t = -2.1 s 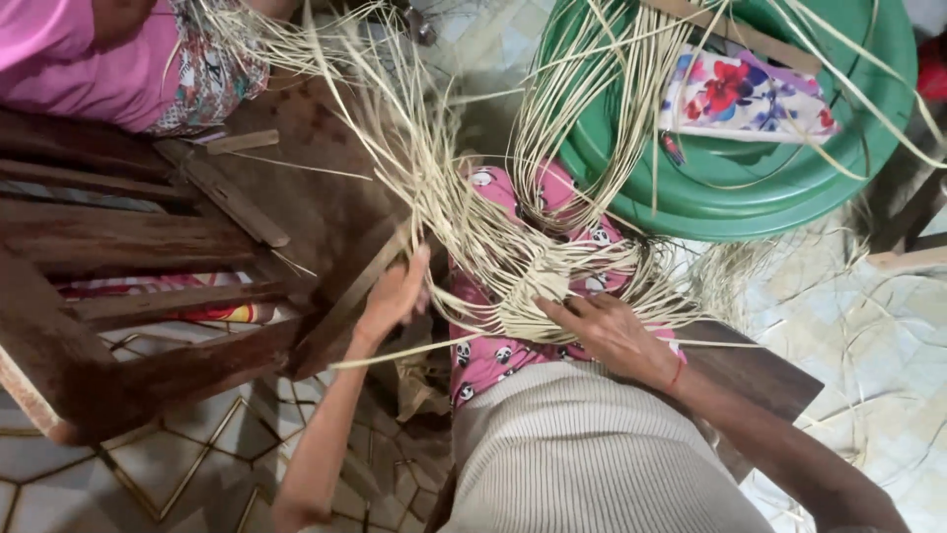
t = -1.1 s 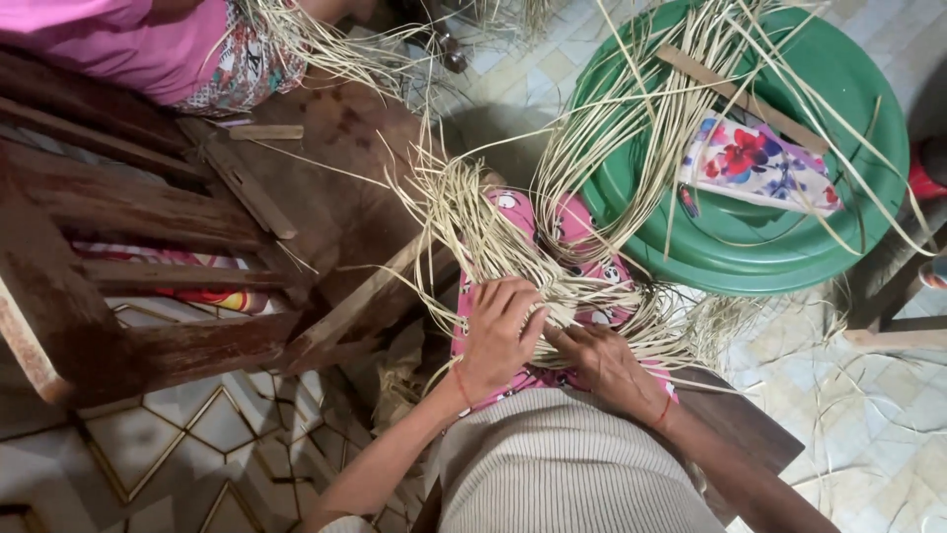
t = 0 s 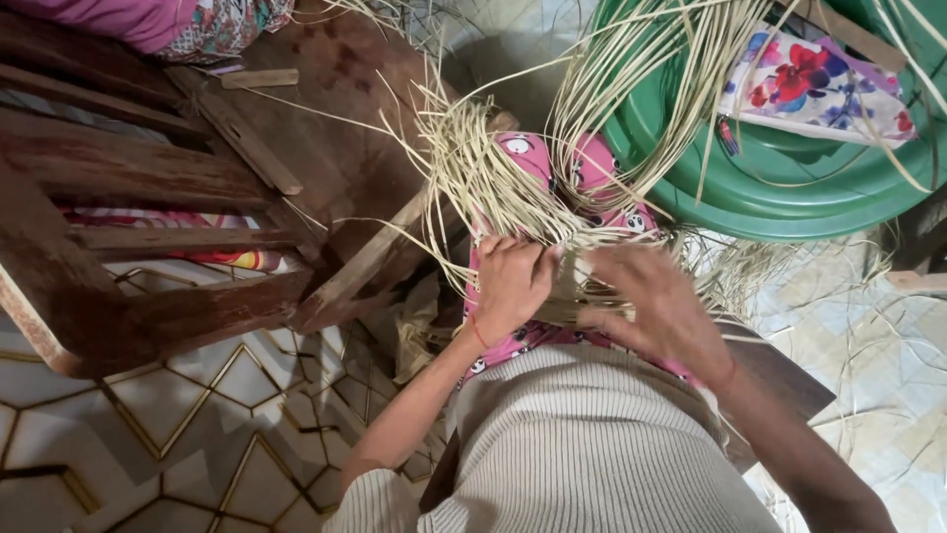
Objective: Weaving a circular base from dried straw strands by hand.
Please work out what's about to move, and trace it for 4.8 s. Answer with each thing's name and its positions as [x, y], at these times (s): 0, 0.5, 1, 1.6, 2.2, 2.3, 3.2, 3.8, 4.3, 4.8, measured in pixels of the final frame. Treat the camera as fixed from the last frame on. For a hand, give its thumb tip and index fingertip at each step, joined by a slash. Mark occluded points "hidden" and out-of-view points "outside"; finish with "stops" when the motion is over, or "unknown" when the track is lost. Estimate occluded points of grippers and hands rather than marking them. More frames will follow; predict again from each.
woven straw base with loose ends: [565, 278] [572, 276] [571, 271] [581, 252] stops
single straw strand: hidden hidden hidden [711, 129] [714, 200] [706, 204] [720, 179] [706, 279] [769, 306] [713, 90]
left hand: [560, 254]/[539, 276] [545, 264]/[540, 285] [440, 201]/[421, 192] [411, 187]/[382, 169] [665, 256]/[668, 259] [667, 252]/[666, 254] [636, 239]/[650, 235] [639, 323]/[652, 330] [504, 314]/[506, 327] [480, 179]/[493, 192]
right hand: [578, 319]/[576, 254] [664, 274]/[669, 290] [658, 207]/[661, 204] [668, 164]/[664, 174] [682, 246]/[689, 248] [680, 249]/[684, 252] [698, 213]/[682, 217] [792, 294]/[793, 269] unknown

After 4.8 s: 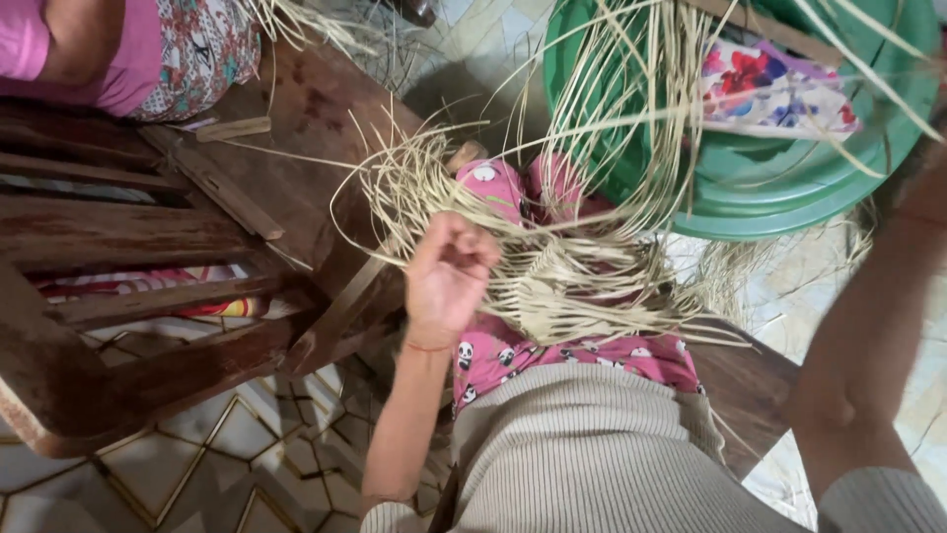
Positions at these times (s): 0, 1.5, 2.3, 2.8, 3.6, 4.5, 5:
woven straw base with loose ends: [545, 284] [545, 284] [545, 284] [548, 286] [529, 304] [520, 300] [521, 293]
single straw strand: [651, 117] [552, 237] [516, 223] [554, 241] [532, 275] [523, 279] [551, 242]
left hand: [442, 221]/[455, 231] [531, 139]/[540, 145] [378, 118]/[328, 95] [560, 248]/[534, 247] [520, 293]/[512, 296] [517, 289]/[513, 292] [500, 299]/[505, 299]

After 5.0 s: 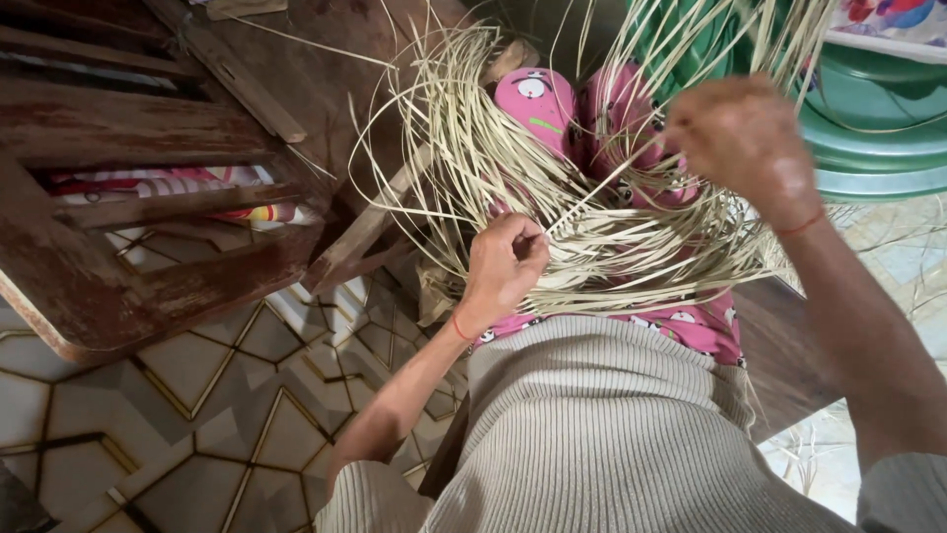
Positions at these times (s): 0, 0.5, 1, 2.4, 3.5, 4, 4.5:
woven straw base with loose ends: [559, 249] [557, 253] [563, 254] [581, 247] stops
single straw strand: [604, 185] [664, 166] hidden hidden hidden hidden hidden
left hand: [534, 246]/[539, 248] [551, 247]/[546, 255] [564, 229]/[563, 245] [585, 236]/[569, 240] [599, 241]/[580, 238] [587, 241]/[575, 243] [586, 233]/[582, 239]
right hand: [657, 110]/[687, 123] [904, 28]/[904, 48] [593, 216]/[597, 212] [602, 252]/[604, 242] [614, 224]/[610, 212] [586, 229]/[593, 217] [602, 259]/[600, 247]

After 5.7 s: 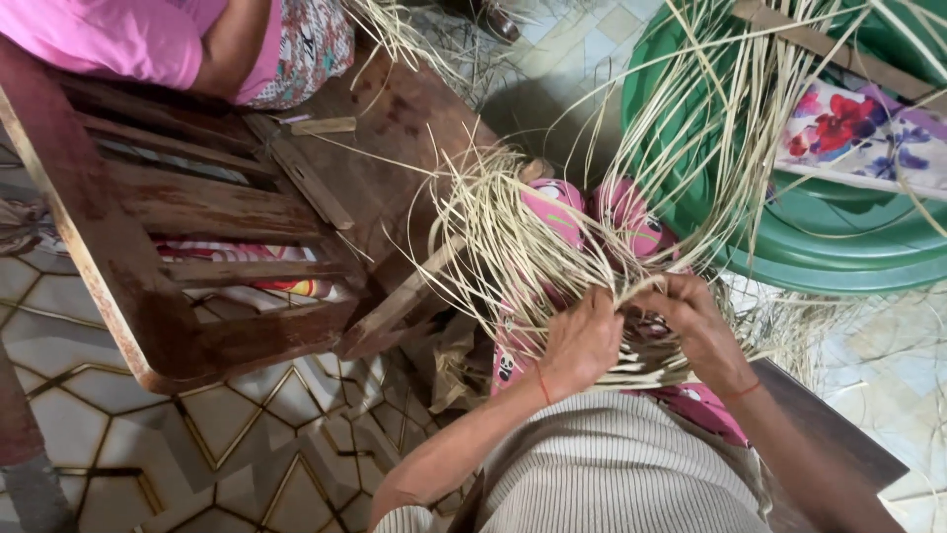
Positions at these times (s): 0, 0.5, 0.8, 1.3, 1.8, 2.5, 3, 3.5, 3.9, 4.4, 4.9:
left hand: [618, 323]/[610, 312] [615, 321]/[604, 321] [612, 322]/[607, 323] [605, 319]/[593, 322] [606, 309]/[603, 314] [610, 306]/[604, 301] [630, 306]/[615, 313] [605, 310]/[600, 315] [607, 311]/[606, 311] [611, 309]/[614, 297] [623, 303]/[612, 301]
right hand: [644, 297]/[635, 308] [633, 307]/[639, 295] [637, 303]/[657, 302] [628, 314]/[623, 307] [610, 314]/[608, 293] [630, 321]/[627, 314] [640, 292]/[639, 283] [612, 302]/[617, 287] [623, 339]/[613, 316] [645, 311]/[641, 310] [643, 294]/[659, 297]

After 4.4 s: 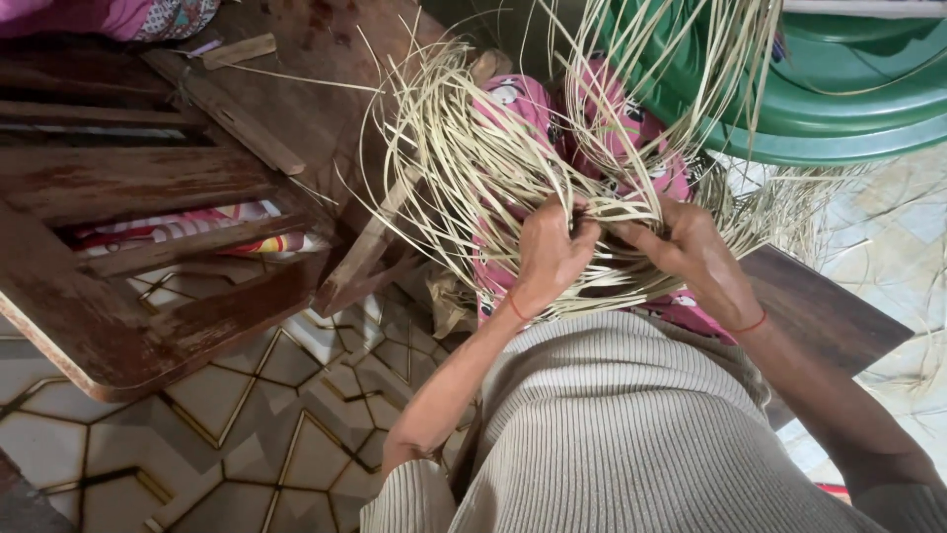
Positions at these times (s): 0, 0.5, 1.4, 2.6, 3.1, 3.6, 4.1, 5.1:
woven straw base with loose ends: [595, 240] [596, 236] [587, 246] [586, 265] [582, 259] [565, 270] [553, 276] [564, 271]
left hand: [585, 231]/[587, 215] [598, 221]/[587, 219] [595, 221]/[585, 227] [453, 74]/[446, 73] [565, 245]/[551, 256] [542, 278]/[544, 284] [539, 286]/[540, 278] [543, 273]/[546, 269]
right hand: [621, 231]/[618, 229] [618, 209]/[638, 208] [607, 261]/[601, 235] [673, 301]/[631, 279] [776, 262]/[772, 284] [671, 240]/[666, 236] [552, 266]/[549, 259] [584, 288]/[586, 283]

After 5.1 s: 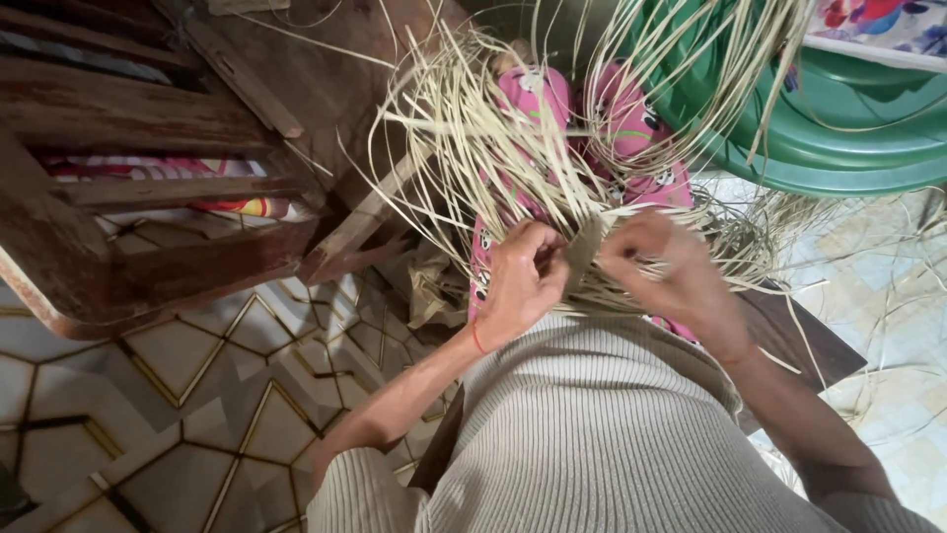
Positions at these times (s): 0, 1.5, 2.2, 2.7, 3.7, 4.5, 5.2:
woven straw base with loose ends: [580, 255] [586, 249] [582, 246] [589, 249] [585, 242] [595, 257] [567, 217]
left hand: [555, 257]/[559, 253] [576, 241]/[569, 240] [579, 237]/[583, 239] [584, 243]/[579, 241] [586, 233]/[575, 234] [405, 64]/[365, 93] [540, 210]/[537, 236]
right hand: [602, 271]/[604, 266] [592, 257]/[595, 254] [589, 234]/[599, 216] [602, 258]/[608, 258] [724, 217]/[771, 160] [631, 283]/[630, 279] [651, 202]/[651, 187]

